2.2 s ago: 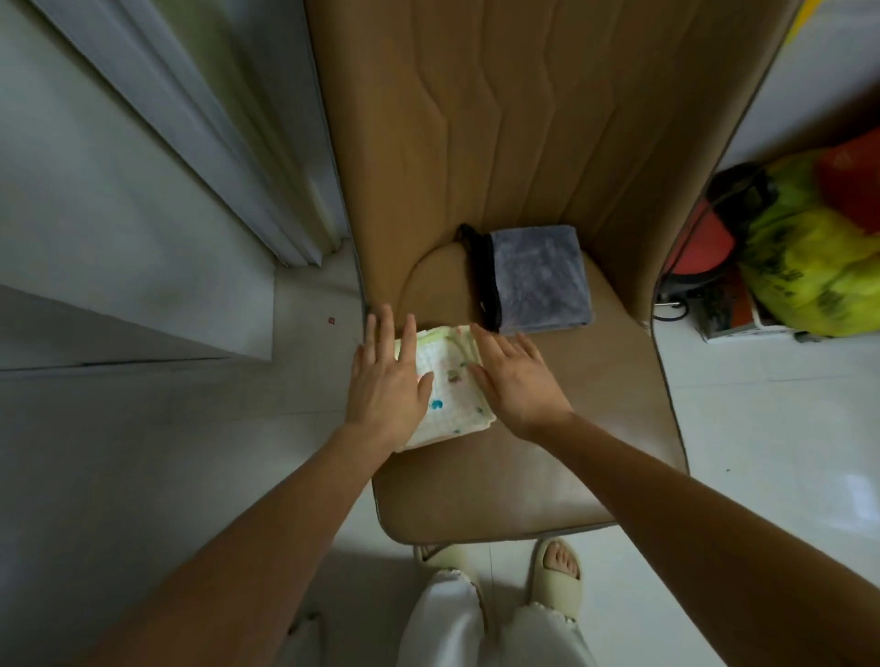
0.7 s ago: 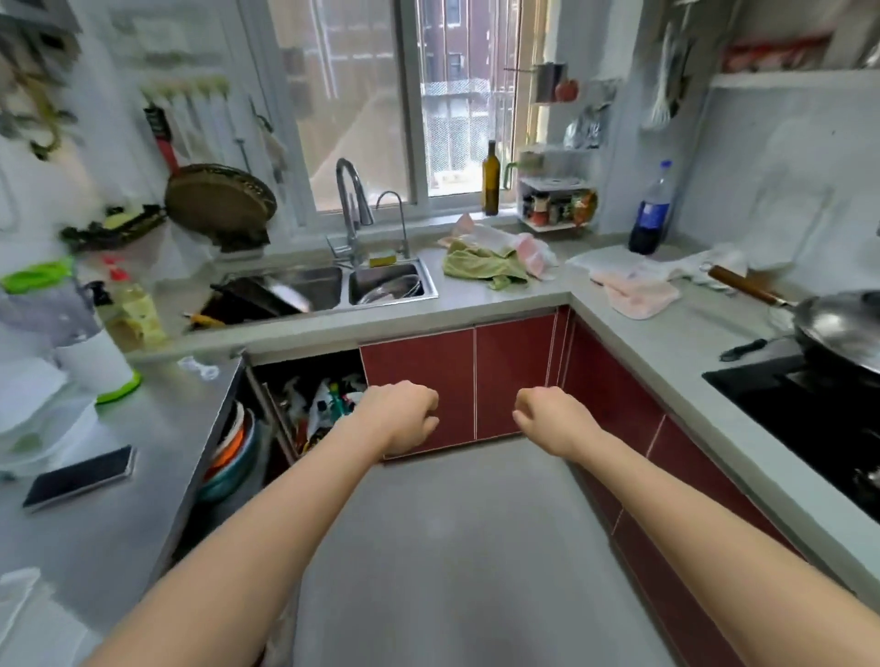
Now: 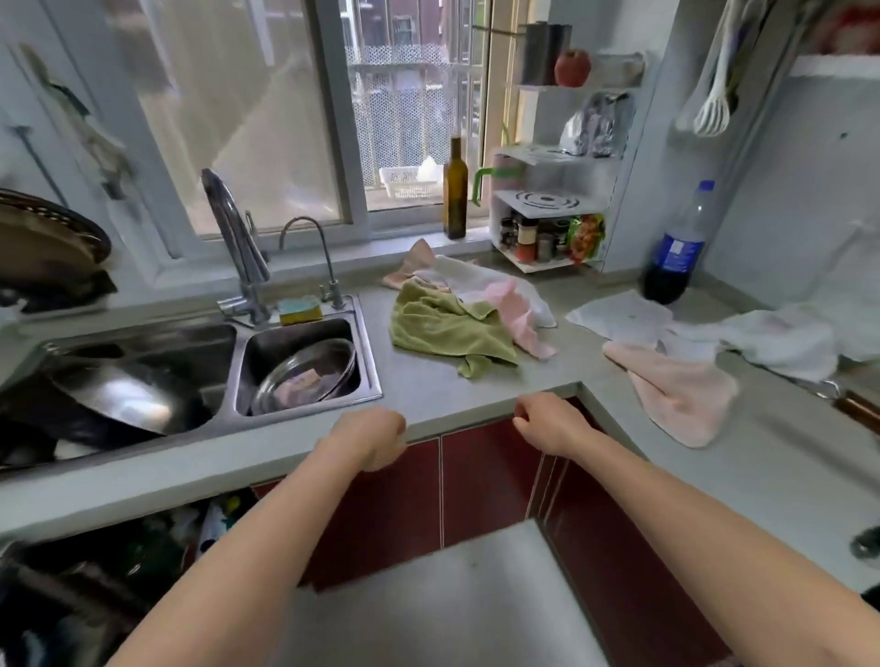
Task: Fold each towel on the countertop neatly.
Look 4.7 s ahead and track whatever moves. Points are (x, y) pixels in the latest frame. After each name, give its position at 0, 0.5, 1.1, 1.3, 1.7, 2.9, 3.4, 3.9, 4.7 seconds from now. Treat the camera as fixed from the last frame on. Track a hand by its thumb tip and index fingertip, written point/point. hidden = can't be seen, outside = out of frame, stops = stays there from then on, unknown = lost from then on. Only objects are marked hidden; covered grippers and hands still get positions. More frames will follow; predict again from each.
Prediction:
green embroidered towel: (451, 330) (451, 330) (438, 315) (455, 303) (481, 277) (546, 225) (553, 333) (570, 357) (603, 338)
left hand: (405, 438)/(399, 430) (396, 324)/(397, 322) (422, 330)/(420, 332) (431, 283)/(429, 291) (451, 255)/(433, 257) (473, 160)/(475, 163) (498, 319)/(489, 320) (629, 311)/(631, 314) (662, 319)/(655, 314)
right hand: (516, 415)/(521, 424) (476, 344)/(480, 333) (467, 326)/(467, 329) (475, 280)/(471, 289) (522, 223)/(527, 243) (665, 204)/(649, 207) (661, 350)/(643, 357) (685, 349)/(683, 355) (675, 308)/(688, 326)

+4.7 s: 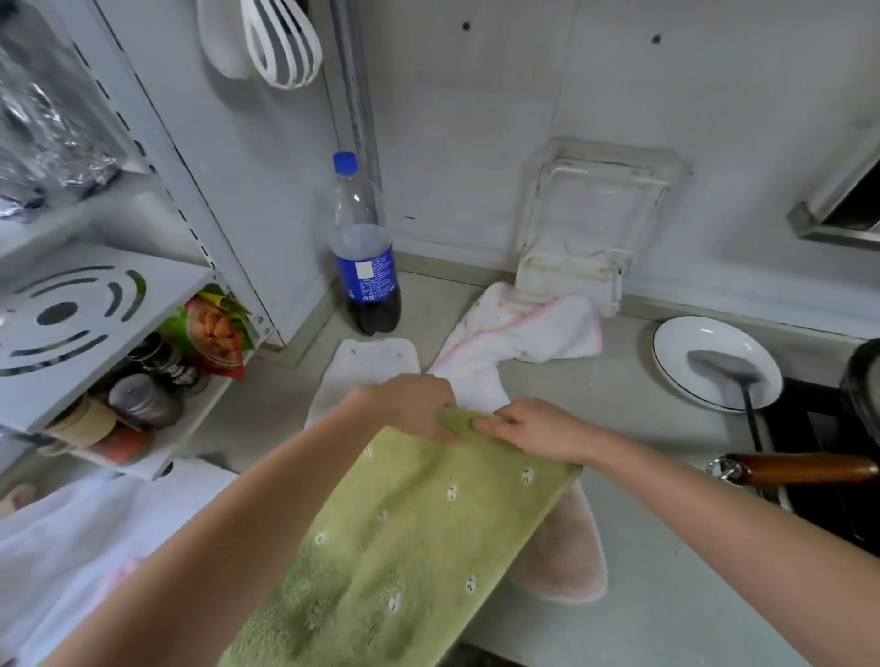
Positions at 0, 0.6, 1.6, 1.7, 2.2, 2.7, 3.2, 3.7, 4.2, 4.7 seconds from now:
green embroidered towel: (406, 543) (426, 505) (404, 522) (397, 545) outside outside outside outside outside outside
left hand: (459, 443)/(438, 430) (469, 401)/(455, 391) (380, 342)/(398, 333) (367, 365)/(378, 356) (145, 593)/(167, 573) outside outside outside outside unknown
right hand: (470, 426)/(507, 445) (529, 403)/(558, 393) (494, 386)/(509, 388) (463, 411)/(477, 413) (343, 654)/outside outside outside (444, 561)/(430, 555) (415, 358)/(414, 376) (426, 417)/(443, 469)

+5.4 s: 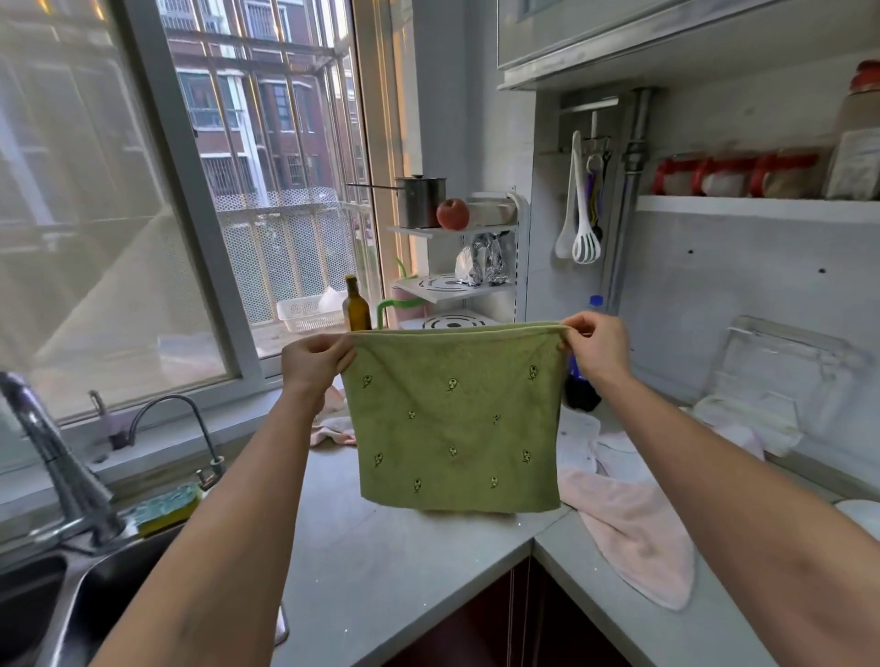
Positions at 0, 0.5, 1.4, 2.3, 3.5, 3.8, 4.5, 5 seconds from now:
green embroidered towel: (455, 419) (440, 462) (553, 468) (612, 408) (593, 493) (594, 504) (595, 503) (591, 470)
left hand: (353, 342)/(351, 343) (343, 368)/(349, 367) (467, 374)/(470, 379) (536, 388)/(541, 386) (550, 436)/(544, 442) (543, 450)/(542, 456) (572, 459)/(565, 458) (568, 437)/(561, 427)
right hand: (566, 329)/(557, 328) (548, 363)/(542, 362) (670, 400)/(659, 409) (684, 424)/(682, 415) (660, 466)/(653, 470) (654, 480)/(649, 481) (631, 477)/(640, 473) (633, 452)/(645, 445)

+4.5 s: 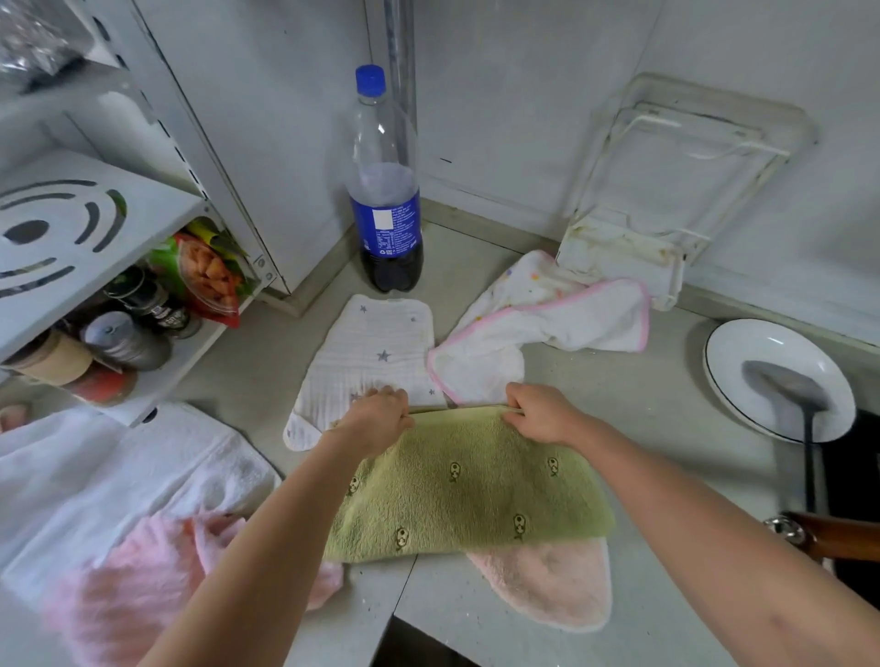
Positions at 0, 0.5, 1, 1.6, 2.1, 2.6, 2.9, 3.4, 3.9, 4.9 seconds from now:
green embroidered towel: (465, 484) (454, 467) (398, 359) (442, 566) (444, 542) (436, 538) (434, 538) (438, 550) (420, 560) (433, 535)
left hand: (413, 416)/(401, 412) (401, 406)/(384, 403) (317, 318)/(302, 314) (376, 478)/(367, 475) (363, 466)/(362, 470) (438, 511)/(432, 469) (389, 473)/(371, 426) (324, 555)/(335, 533) (308, 557)/(286, 543) (315, 494)/(298, 507)
right hand: (501, 413)/(517, 413) (508, 399)/(527, 392) (491, 313)/(493, 316) (530, 470)/(517, 462) (513, 463)/(518, 439) (454, 503)/(457, 457) (519, 499)/(543, 453) (358, 499)/(332, 467) (315, 488)/(319, 484) (466, 493)/(490, 448)

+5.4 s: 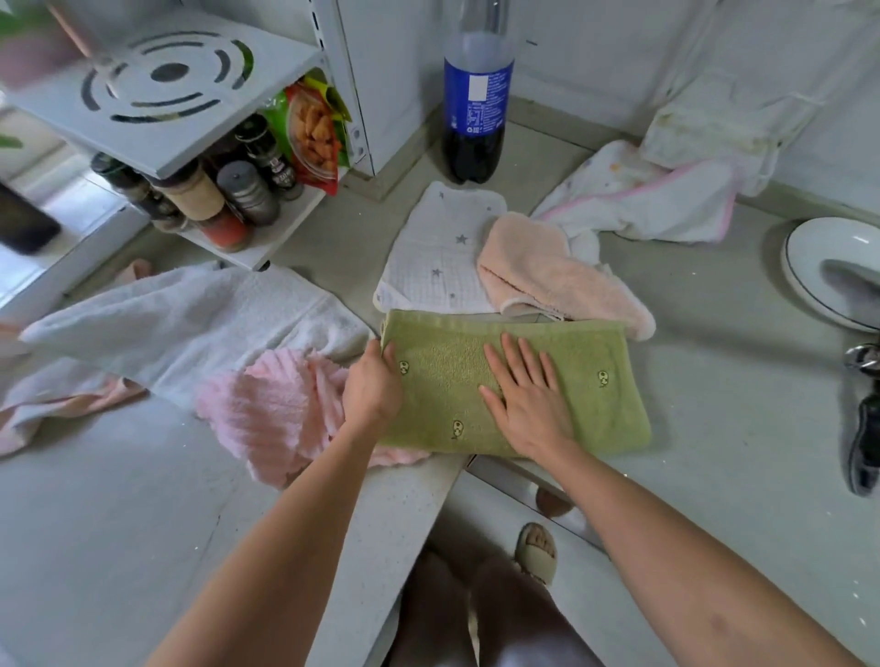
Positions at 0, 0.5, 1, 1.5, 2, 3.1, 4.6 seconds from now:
green embroidered towel: (502, 385) (556, 385) (583, 371) (573, 352) (516, 326) (491, 392) (505, 362)
left hand: (387, 339)/(389, 356) (535, 336)/(522, 341) (571, 324)/(562, 329) (555, 316)/(557, 326) (508, 312)/(500, 301) (451, 326)/(447, 336) (468, 341)/(453, 349)
right hand: (483, 382)/(492, 339) (616, 376)/(648, 371) (594, 337)/(605, 322) (578, 338)/(595, 333) (569, 341)/(552, 320) (530, 328)/(543, 307) (593, 402)/(541, 354)

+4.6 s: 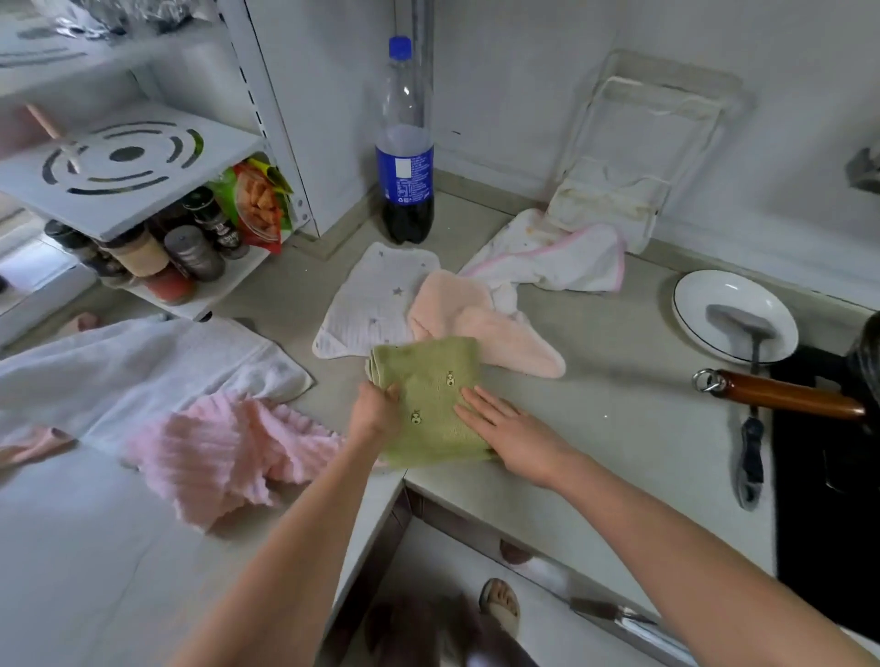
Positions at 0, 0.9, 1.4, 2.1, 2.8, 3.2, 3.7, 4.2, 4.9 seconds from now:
green embroidered towel: (429, 402) (429, 413) (366, 419) outside outside outside stops
pink ribbed towel: (227, 454) (227, 454) (227, 454) (227, 454) (227, 454) (225, 467) (285, 432) (422, 343) (405, 357)
left hand: (394, 383)/(383, 391) (394, 371)/(391, 397) (314, 367)/(319, 348) outside outside (102, 481)/(86, 433) (271, 410)/(234, 430) (410, 297)/(401, 298) (292, 303)/(288, 312)
right hand: (507, 435)/(458, 392) (428, 447)/(423, 407) (388, 350)/(392, 335) outside/(15, 495) outside (139, 430)/(160, 411) (311, 334)/(296, 332) (487, 207)/(486, 212) (560, 202)/(561, 213)

